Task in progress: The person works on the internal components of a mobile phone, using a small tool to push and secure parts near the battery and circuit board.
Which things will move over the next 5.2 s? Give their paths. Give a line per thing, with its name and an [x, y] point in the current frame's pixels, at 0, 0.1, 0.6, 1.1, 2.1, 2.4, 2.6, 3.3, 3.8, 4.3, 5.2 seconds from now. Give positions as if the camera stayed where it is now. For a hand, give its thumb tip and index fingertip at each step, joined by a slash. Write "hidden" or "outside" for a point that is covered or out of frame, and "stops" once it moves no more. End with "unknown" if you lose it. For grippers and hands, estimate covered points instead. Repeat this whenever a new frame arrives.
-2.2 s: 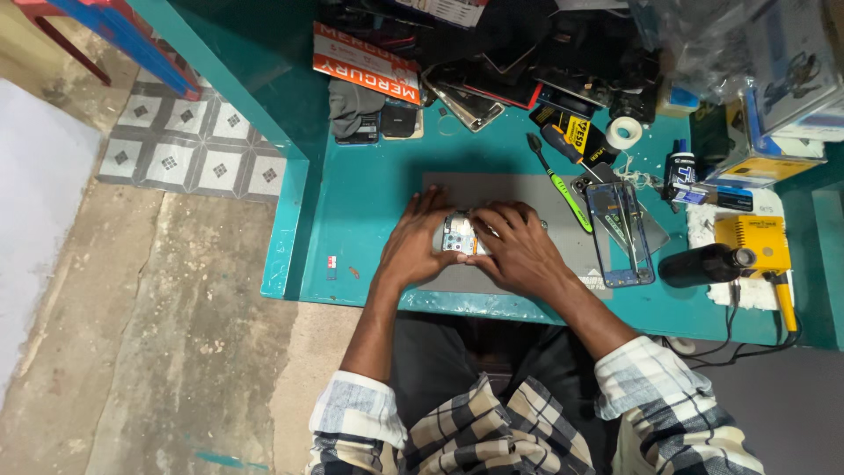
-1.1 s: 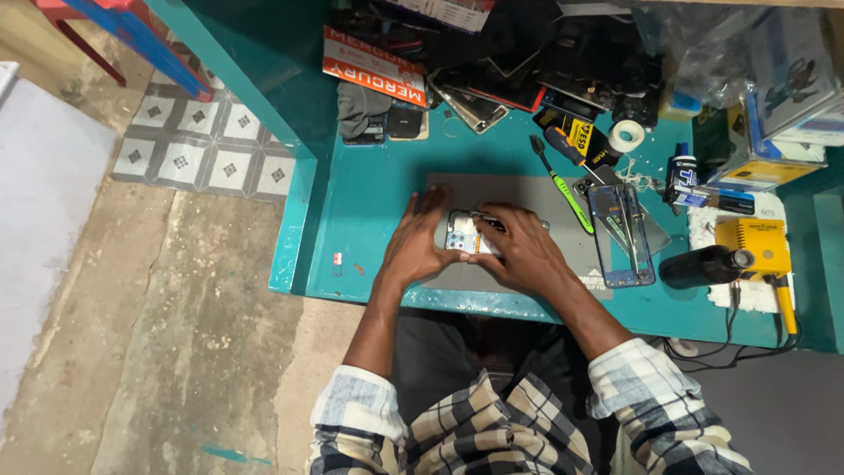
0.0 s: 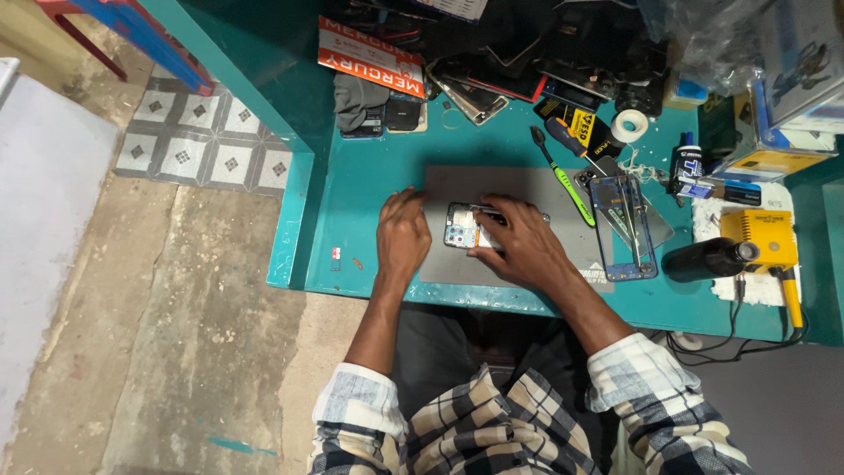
dark bottle: [708, 259] [708, 259] [708, 259] [708, 259] [708, 259] [708, 259] [708, 259] [708, 259] [708, 259] [707, 260] [685, 180]
left hand: [415, 211]/[421, 198] [416, 211]/[419, 201] [421, 214]/[426, 200] [423, 212]/[429, 191] [426, 215]/[436, 196] [427, 215]/[435, 199] [427, 214]/[435, 199] [429, 215]/[437, 205] [433, 215]/[439, 206] [437, 216]/[440, 208] [440, 217]/[440, 209]
right hand: [471, 256]/[476, 215] [471, 256]/[476, 215] [470, 257]/[476, 214] [470, 256]/[475, 214] [468, 254]/[474, 215] [469, 253]/[474, 219] [469, 254]/[474, 217] [470, 253]/[471, 222] [480, 261]/[474, 223] [670, 268]/[743, 263] [659, 191]/[710, 167]

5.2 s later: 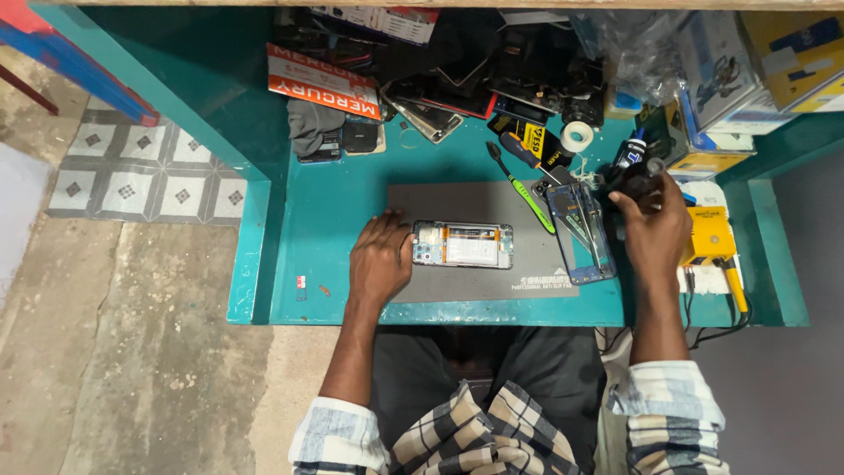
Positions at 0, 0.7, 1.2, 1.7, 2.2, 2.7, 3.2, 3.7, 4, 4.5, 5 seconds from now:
dark bottle: [633, 183] [612, 180] stops
right hand: [612, 195]/[654, 170] [652, 240]/[672, 227] [662, 261]/[678, 252] [652, 267]/[669, 256] [652, 263]/[664, 254] [651, 253]/[655, 247] [656, 247]/[662, 242] [652, 248]/[664, 239] [650, 248]/[655, 247] [458, 215]/[461, 213] [428, 195]/[424, 192]

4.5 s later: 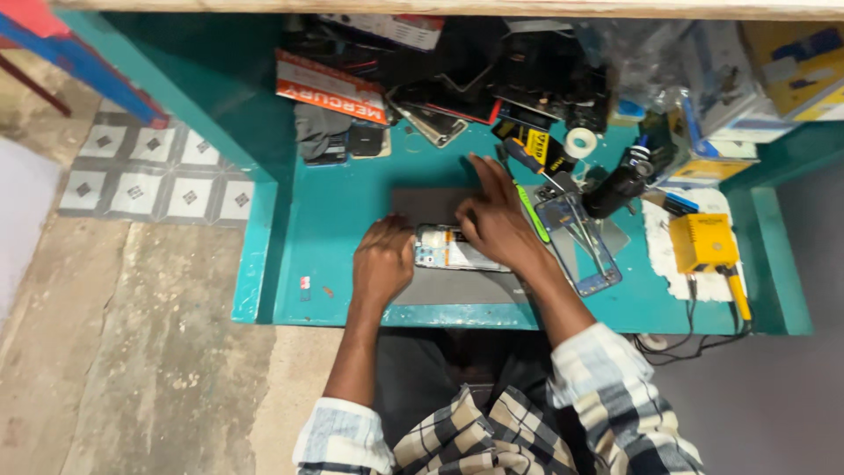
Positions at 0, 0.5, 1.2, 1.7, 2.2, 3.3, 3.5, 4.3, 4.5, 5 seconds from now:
metal tweezers: [587, 240] [587, 240] [587, 240] [587, 240] [589, 237] [582, 282] [527, 273] [476, 258] stops
left hand: [408, 238]/[411, 232] [409, 236]/[410, 230] [409, 236]/[410, 231] [409, 236]/[410, 231] [409, 237]/[411, 232] [440, 278]/[422, 217] [437, 272]/[424, 219] [437, 266]/[423, 216] stops
right hand: [465, 222]/[467, 219] [436, 201]/[431, 199] [524, 220]/[528, 210] [570, 246]/[583, 236] [593, 248]/[601, 243] [553, 277]/[565, 263] [504, 269]/[508, 253] [462, 254]/[461, 237] stops

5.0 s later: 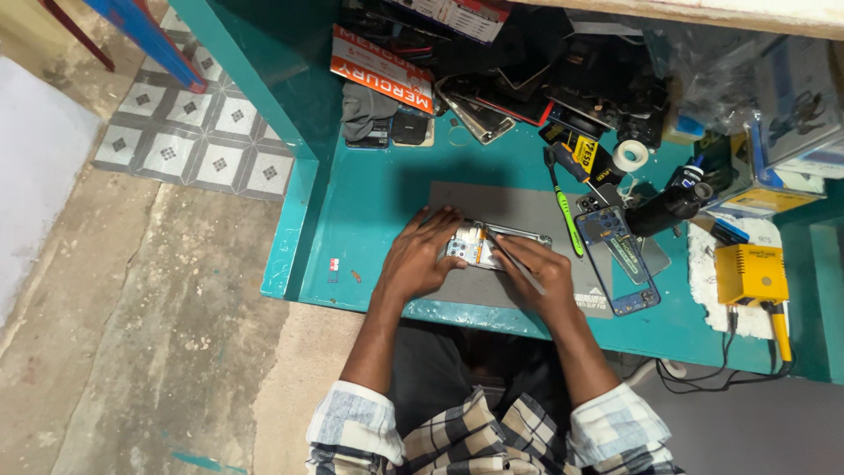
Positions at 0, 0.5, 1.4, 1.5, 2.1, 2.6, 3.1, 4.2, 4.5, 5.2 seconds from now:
metal tweezers: [516, 263] [522, 258] [550, 231] [543, 226] [516, 197] [517, 188] stops
green and black toothbrush: [564, 205] [564, 205] [564, 205] [564, 205] [564, 205] [558, 189] [611, 188] [544, 232] [543, 231] [538, 210]
right hand: [498, 257]/[498, 238] [516, 254]/[503, 236] [522, 225]/[526, 205] [516, 220]/[519, 199] [516, 188]/[511, 211] [548, 193]/[554, 191] [601, 191]/[612, 183] [533, 233]/[518, 214] [500, 228]/[502, 222] [486, 214]/[485, 210]

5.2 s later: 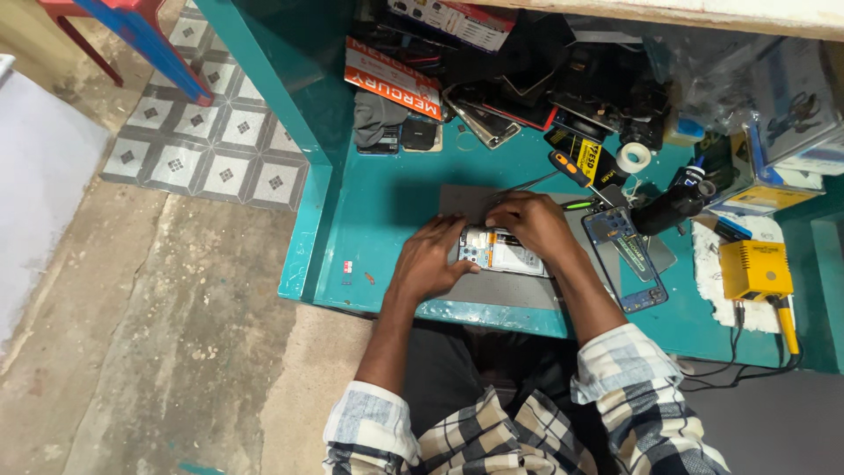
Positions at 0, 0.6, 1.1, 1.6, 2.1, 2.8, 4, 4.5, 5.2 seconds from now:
green and black toothbrush: [546, 211] [549, 208] [547, 204] [552, 198] [545, 205] [551, 196] [546, 201] [594, 205] [624, 246]
left hand: [479, 271]/[463, 217] [479, 271]/[471, 231] stops
right hand: [493, 218]/[492, 214] [495, 226]/[494, 220] [496, 224]/[496, 219] [502, 222]/[499, 220] [496, 225]/[492, 222] [502, 218]/[499, 220] [502, 212]/[496, 210] [571, 209]/[577, 196] [502, 231]/[485, 224]

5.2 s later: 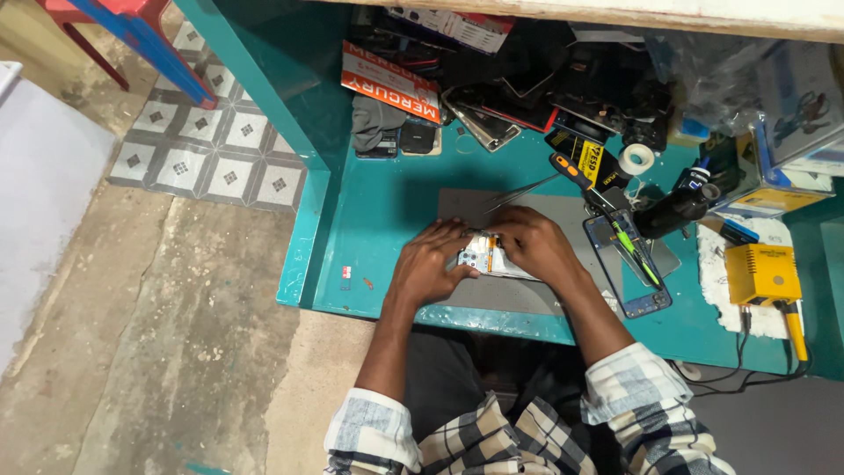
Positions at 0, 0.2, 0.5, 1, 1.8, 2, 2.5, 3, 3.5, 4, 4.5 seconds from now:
left hand: [477, 275]/[471, 236] [478, 275]/[470, 235] [479, 274]/[471, 234] [477, 273]/[468, 235] [479, 270]/[468, 232] [480, 270]/[469, 232] [479, 272]/[470, 234] [480, 272]/[470, 234] [480, 273]/[469, 235] [479, 272]/[469, 235] [469, 254]/[467, 237]
right hand: [505, 233]/[488, 227] [502, 238]/[488, 231] [503, 246]/[490, 236] [500, 231]/[492, 222] [497, 236]/[484, 228] [496, 232]/[485, 228] [496, 230]/[488, 228] [496, 237]/[486, 229] [498, 230]/[489, 222] [515, 241]/[507, 233] [514, 251]/[506, 240]

